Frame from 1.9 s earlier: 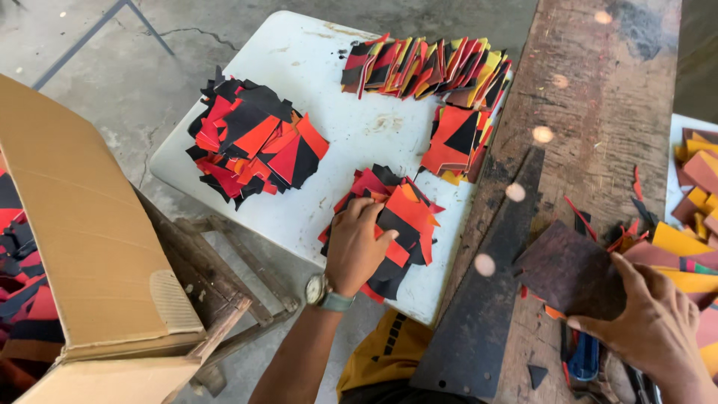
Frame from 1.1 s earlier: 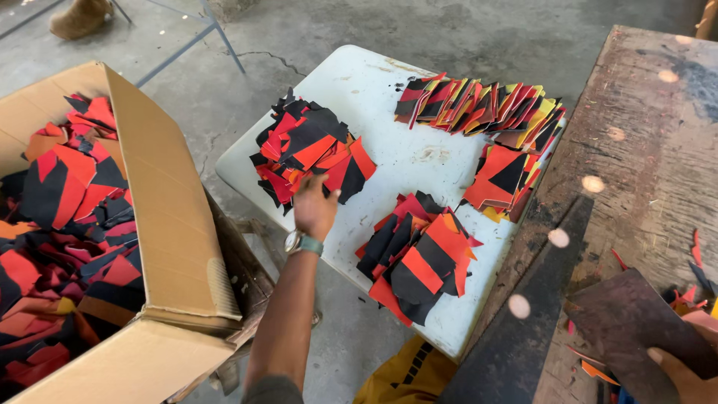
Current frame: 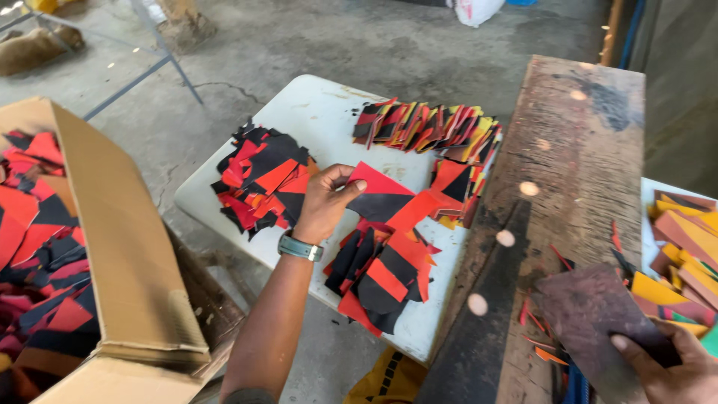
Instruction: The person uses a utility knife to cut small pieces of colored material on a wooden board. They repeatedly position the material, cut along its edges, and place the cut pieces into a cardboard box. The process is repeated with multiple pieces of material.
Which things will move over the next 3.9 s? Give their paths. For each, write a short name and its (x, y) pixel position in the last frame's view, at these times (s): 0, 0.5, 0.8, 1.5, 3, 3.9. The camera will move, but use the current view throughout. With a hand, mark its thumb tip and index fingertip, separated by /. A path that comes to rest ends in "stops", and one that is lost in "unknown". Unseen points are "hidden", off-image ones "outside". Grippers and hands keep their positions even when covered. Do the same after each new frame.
red and black patchwork leather piece: (387, 200) (514, 304) (509, 317) (509, 312) (491, 339) (461, 295)
dark brown rectangular template sheet: (595, 323) (605, 352) (596, 360) (586, 362) (564, 337) (673, 365)
left hand: (362, 182)/(360, 175) (504, 307)/(518, 308) (497, 308)/(520, 305) (501, 316)/(525, 312) (481, 298)/(489, 309) (442, 290)/(446, 297)
right hand: (618, 335)/(636, 328) (631, 348)/(634, 319) (588, 344)/(588, 314) (578, 346)/(574, 316) (564, 375)/(546, 343) (548, 387)/(579, 361)

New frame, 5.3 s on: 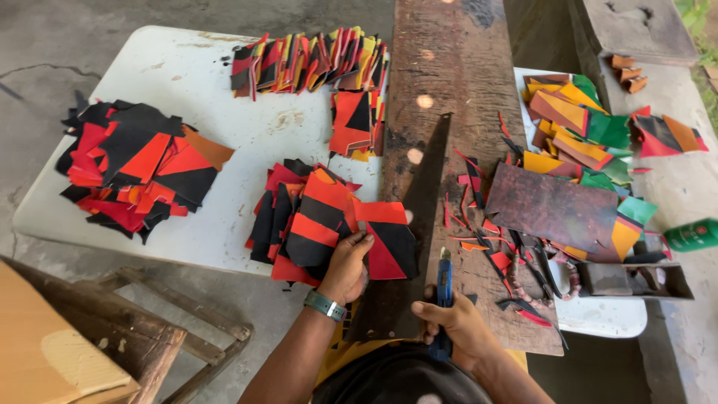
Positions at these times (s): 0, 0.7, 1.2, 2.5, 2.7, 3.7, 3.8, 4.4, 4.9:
red and black patchwork leather piece: (387, 239) (437, 206) (397, 182) (427, 190) (434, 186) (424, 198) (419, 201) (435, 205) (434, 210)
dark handsaw blade: (413, 252) (623, 242) (612, 247) (407, 251) (418, 266) (540, 267) (519, 265) (419, 271) (418, 269)
blue utility knife: (444, 286) (705, 320) (673, 332) (453, 298) (479, 322) (603, 353) (580, 349) (474, 324) (473, 329)
left hand: (371, 234)/(378, 234) (430, 203)/(423, 204) (400, 177)/(395, 171) (403, 164)/(402, 144) (410, 167)/(404, 145) (417, 173)/(409, 159) (412, 175)/(404, 162) (419, 219)/(420, 185) (418, 217)/(418, 183)
right hand: (415, 305)/(424, 297) (642, 329)/(640, 298) (625, 336)/(621, 312) (430, 309)/(432, 295) (452, 338)/(454, 314) (561, 359)/(564, 333) (544, 356)/(543, 329) (446, 342)/(452, 314) (445, 344)/(451, 318)

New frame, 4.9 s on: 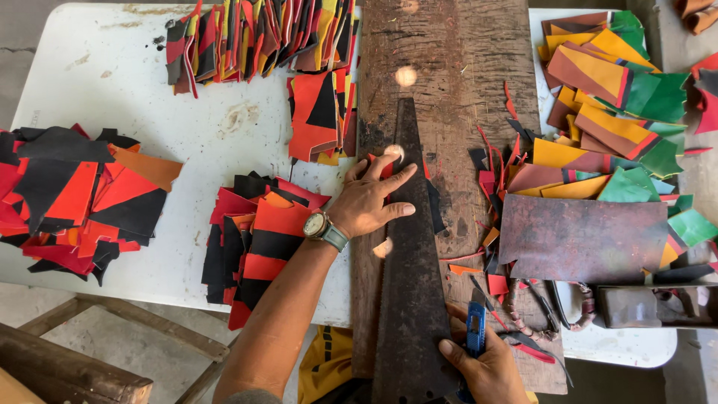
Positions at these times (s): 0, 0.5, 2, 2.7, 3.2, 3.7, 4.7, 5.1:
red and black patchwork leather piece: (431, 200) (429, 203) (397, 165) stops
dark handsaw blade: (411, 275) (411, 274) (395, 261) (397, 275) stops
blue utility knife: (476, 327) (473, 326) (476, 217) (488, 302) (485, 233) (474, 217) (480, 211) (481, 232)
left hand: (412, 210)/(413, 167) (410, 212)/(409, 166) (434, 226)/(427, 158) (435, 222)/(427, 153) (432, 227)/(424, 150) (436, 233)/(429, 156) (430, 221)/(429, 148) (431, 225)/(429, 152)
right hand: (445, 344)/(453, 312) (440, 344)/(448, 311) (448, 175)/(467, 179) (457, 243)/(479, 245) (460, 176)/(477, 179) (452, 179)/(465, 183) (452, 164)/(469, 167) (456, 191)/(468, 190)

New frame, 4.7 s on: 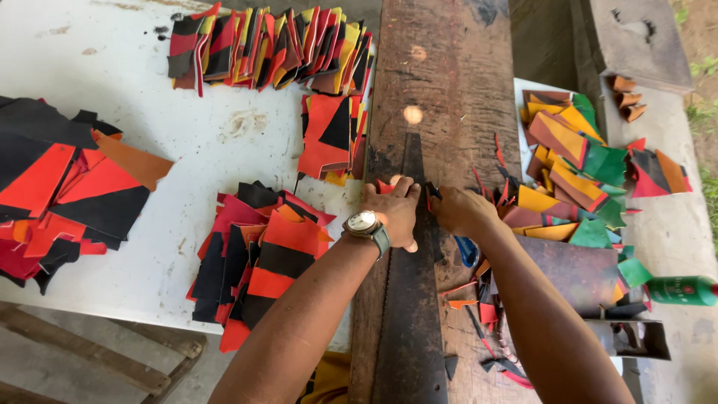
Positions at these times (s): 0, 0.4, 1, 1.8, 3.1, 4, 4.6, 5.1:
red and black patchwork leather piece: (385, 187) (389, 190) (387, 193) (361, 177) (372, 259) (408, 252) (433, 238) (475, 267)
dark handsaw blade: (409, 297) (410, 296) (423, 324) stops
blue utility knife: (464, 245) (462, 264) (469, 338) (459, 352) (468, 343) stops
scissors with wrapped handles: (543, 339) (543, 339) (543, 339) (543, 339) (543, 339) (531, 331) (536, 312) (555, 339)
left hand: (411, 250)/(414, 182) (413, 254)/(415, 185) (395, 206)/(386, 177) (335, 133)/(320, 108) (389, 237)/(387, 223) (423, 228)/(421, 215) (448, 210)/(443, 191) (497, 241)/(490, 227)
right hand: (432, 199)/(445, 204) (433, 224)/(442, 225) (439, 269)/(448, 267) (396, 274)/(418, 251) (545, 200)/(541, 192) (497, 338)/(519, 305) (463, 313)/(474, 281) (457, 297)/(465, 259)

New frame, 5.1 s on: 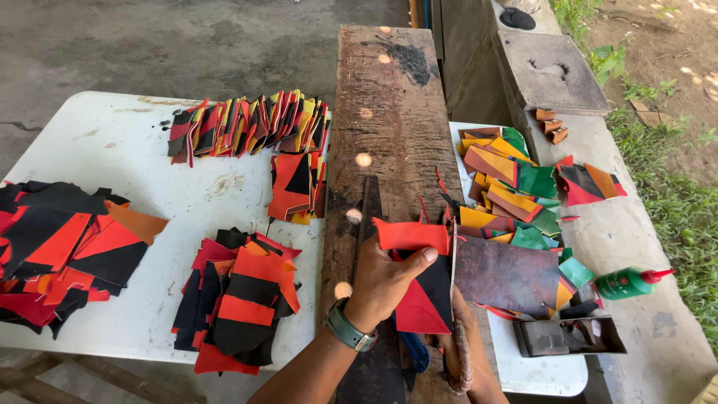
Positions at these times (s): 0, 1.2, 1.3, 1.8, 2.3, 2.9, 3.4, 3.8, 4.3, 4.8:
red and black patchwork leather piece: (421, 277) (367, 275) (369, 273) (369, 276) (382, 259) (384, 247) (388, 252) (387, 252) (385, 254) (379, 257)
dark brown rectangular template sheet: (507, 277) (507, 277) (507, 277) (507, 277) (484, 273) (508, 269) (459, 286) (453, 281) (448, 277) (436, 275)
scissors with wrapped handles: (455, 314) (455, 319) (481, 316) (534, 212) stops
left hand: (433, 251)/(429, 242) (373, 247)/(369, 231) (373, 247)/(365, 228) (361, 245)/(361, 239) (356, 218)/(383, 227) (359, 210)/(379, 217) (387, 227)/(401, 227) (386, 224)/(406, 225) (387, 235)/(396, 236) (379, 237)/(391, 237)
right hand: (428, 316)/(433, 281) (446, 345)/(468, 325) (471, 325)/(486, 304) (490, 265)/(493, 228) (474, 271)/(482, 233) (514, 232)/(506, 222) (451, 250)/(444, 238) (450, 247)/(446, 234) (446, 249)/(443, 234) (436, 250)/(433, 237)

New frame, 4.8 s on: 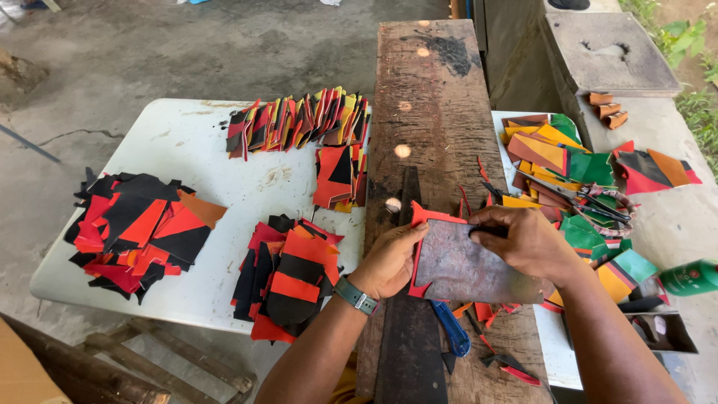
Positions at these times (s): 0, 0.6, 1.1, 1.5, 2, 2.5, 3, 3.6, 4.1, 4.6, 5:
red and black patchwork leather piece: (418, 247) (400, 246) (404, 248) (435, 251) (444, 253) (451, 248) (429, 247) (398, 278) (416, 290) stops
dark brown rectangular template sheet: (477, 261) (464, 337) (451, 309) stops
green, yellow and brown patchwork leather piece: (581, 238) (581, 238) (581, 238) (574, 258) (580, 246) (531, 261) (478, 258) (499, 283) (454, 297) (443, 295) (439, 293)
left hand: (418, 227)/(430, 227) (384, 213)/(392, 214) (384, 218)/(399, 223) (416, 219)/(420, 225) (432, 224)/(436, 224) (438, 221)/(445, 223) (439, 237)/(444, 224) (396, 264)/(401, 253) (406, 271)/(401, 270) (413, 264)/(396, 262) (412, 266)/(394, 268)
right hand: (477, 240)/(474, 226) (458, 305)/(452, 292) (527, 302)/(526, 281) (575, 287)/(591, 289) (547, 266)/(554, 255) (511, 274)/(518, 258) (472, 264)/(476, 247) (524, 293)/(520, 279) (473, 319)/(478, 304) (477, 308)/(481, 299) (470, 305)/(478, 298)

